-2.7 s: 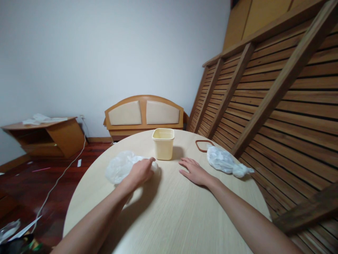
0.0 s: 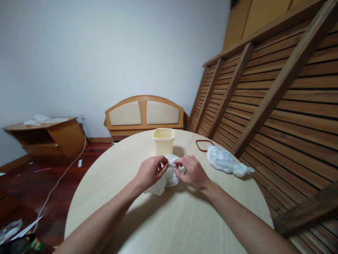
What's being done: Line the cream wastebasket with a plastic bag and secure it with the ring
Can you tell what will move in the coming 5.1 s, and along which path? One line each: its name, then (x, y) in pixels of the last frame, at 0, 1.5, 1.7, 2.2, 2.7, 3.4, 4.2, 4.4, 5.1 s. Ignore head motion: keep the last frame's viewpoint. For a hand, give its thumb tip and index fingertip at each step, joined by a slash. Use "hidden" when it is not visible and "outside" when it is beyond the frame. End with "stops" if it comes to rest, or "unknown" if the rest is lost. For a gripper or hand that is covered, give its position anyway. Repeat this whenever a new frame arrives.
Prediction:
white plastic bag: (166, 176) (158, 168) (156, 169) (156, 169) (165, 168) (167, 169) (170, 171) (171, 173) (165, 175)
left hand: (168, 165)/(168, 167) (148, 144)/(144, 148) (147, 144)/(142, 148) (146, 144)/(146, 143) (150, 150)/(156, 149) (153, 153)/(156, 150) (151, 153)/(151, 154) (154, 153)/(151, 157) (170, 169)/(177, 166)
right hand: (175, 168)/(174, 165) (179, 162)/(180, 159) (176, 178)/(176, 163) (182, 166)/(179, 162) (193, 154)/(186, 150) (194, 153)/(187, 150) (192, 152)/(190, 153) (194, 150)/(191, 149) (173, 174)/(174, 149)

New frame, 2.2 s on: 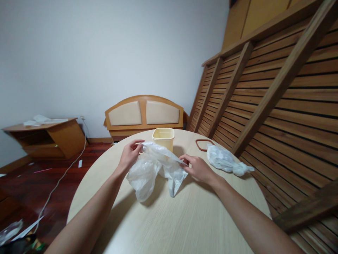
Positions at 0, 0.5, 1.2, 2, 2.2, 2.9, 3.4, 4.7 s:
white plastic bag: (155, 168) (164, 168) (166, 169) (169, 170) (170, 172) (164, 174) (174, 170) (174, 170)
left hand: (145, 144)/(145, 143) (149, 149)/(155, 149) (152, 152)/(155, 150) (151, 152)/(150, 153) (153, 152)/(150, 157) (170, 168)/(176, 166) (171, 191)/(171, 158) (150, 180)/(161, 165)
right hand: (182, 165)/(178, 161) (192, 153)/(185, 149) (193, 152)/(186, 149) (191, 151)/(189, 152) (193, 149)/(191, 148) (172, 173)/(174, 148) (188, 151)/(189, 152) (178, 177)/(174, 162)

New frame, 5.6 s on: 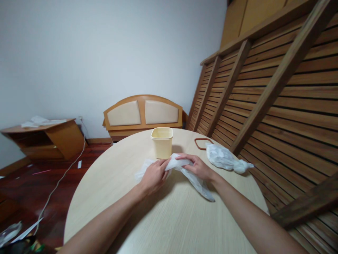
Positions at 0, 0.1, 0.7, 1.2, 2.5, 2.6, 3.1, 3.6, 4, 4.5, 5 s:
white plastic bag: (176, 166) (176, 164) (177, 167) (185, 149) (174, 144) (175, 146) (178, 151) (180, 153) (177, 146) (176, 152) (175, 152)
cream wastebasket: (162, 143) (162, 143) (162, 143) (162, 143) (162, 143) (157, 143) (159, 150) (160, 157) (161, 160) stops
left hand: (168, 170)/(174, 160) (167, 169)/(173, 163) (170, 166)/(172, 154) (168, 174)/(170, 164) (167, 175)/(170, 170) (167, 175)/(170, 170) (156, 156)/(158, 149) (156, 156)/(159, 153) (157, 156)/(158, 154) (157, 156)/(159, 152) (162, 160)/(167, 147)
right hand: (182, 167)/(174, 159) (179, 168)/(173, 160) (180, 157)/(181, 154) (194, 134)/(195, 132) (162, 136)/(160, 133) (162, 140)/(160, 136) (167, 147)/(161, 145) (175, 144)/(161, 142) (173, 131)/(163, 126) (166, 143)/(156, 135) (168, 150)/(161, 133)

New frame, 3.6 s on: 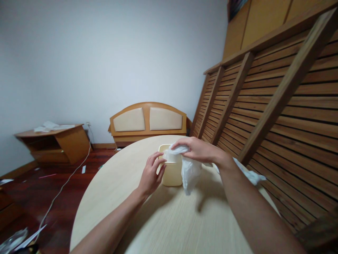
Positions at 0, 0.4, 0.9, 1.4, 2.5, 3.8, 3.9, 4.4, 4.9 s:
white plastic bag: (188, 163) (185, 156) (183, 162) (182, 162) (182, 154) (173, 157) (173, 157) (178, 157) (178, 158)
left hand: (163, 165)/(166, 162) (164, 165)/(166, 163) (164, 165)/(166, 161) (169, 169)/(175, 157) (179, 183)/(190, 175) (149, 158)/(152, 159) (148, 157)/(151, 159) (156, 162)/(159, 152) (158, 156)/(162, 159)
right hand: (182, 153)/(169, 151) (180, 140)/(170, 135) (173, 152)/(163, 143) (175, 159)/(168, 141) (188, 141)/(186, 138) (186, 163)/(179, 150) (187, 163)/(179, 150) (187, 142)/(186, 147) (186, 146)/(185, 146)

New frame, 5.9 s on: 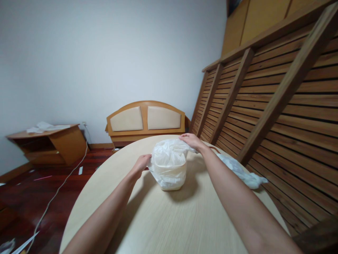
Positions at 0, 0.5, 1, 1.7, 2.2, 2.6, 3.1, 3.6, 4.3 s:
white plastic bag: (170, 159) (170, 162) (170, 162) (168, 166) (171, 165) (173, 167) (171, 174) (170, 174) (172, 178)
left hand: (153, 155)/(155, 159) (152, 150)/(153, 148) (157, 151)/(155, 148) (153, 153)/(151, 150) (155, 155)/(153, 150) (151, 158)/(151, 154) (164, 168)/(164, 155) (163, 168)/(165, 163) (164, 182)/(163, 177)
right hand: (179, 137)/(179, 138) (189, 137)/(190, 138) (187, 141)/(186, 141) (181, 145)/(180, 146) (182, 145)/(181, 145) (185, 146)/(185, 146) (180, 165)/(176, 156) (178, 167)/(182, 165) (187, 181)/(190, 180)

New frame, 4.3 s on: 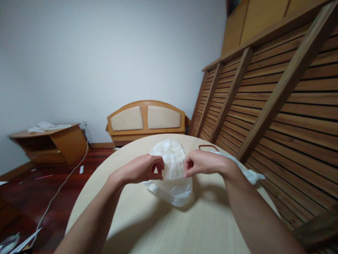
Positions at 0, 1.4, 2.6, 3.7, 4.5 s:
white plastic bag: (171, 174) (171, 172) (172, 174) (176, 181) (177, 180)
left hand: (163, 176)/(162, 172) (157, 169)/(152, 165) (165, 166)/(162, 165) (162, 155)/(165, 154) (163, 153)/(162, 154)
right hand: (185, 177)/(188, 175) (182, 166)/(185, 163) (175, 167)/(176, 166) (176, 152)/(175, 156) (180, 145)/(181, 147)

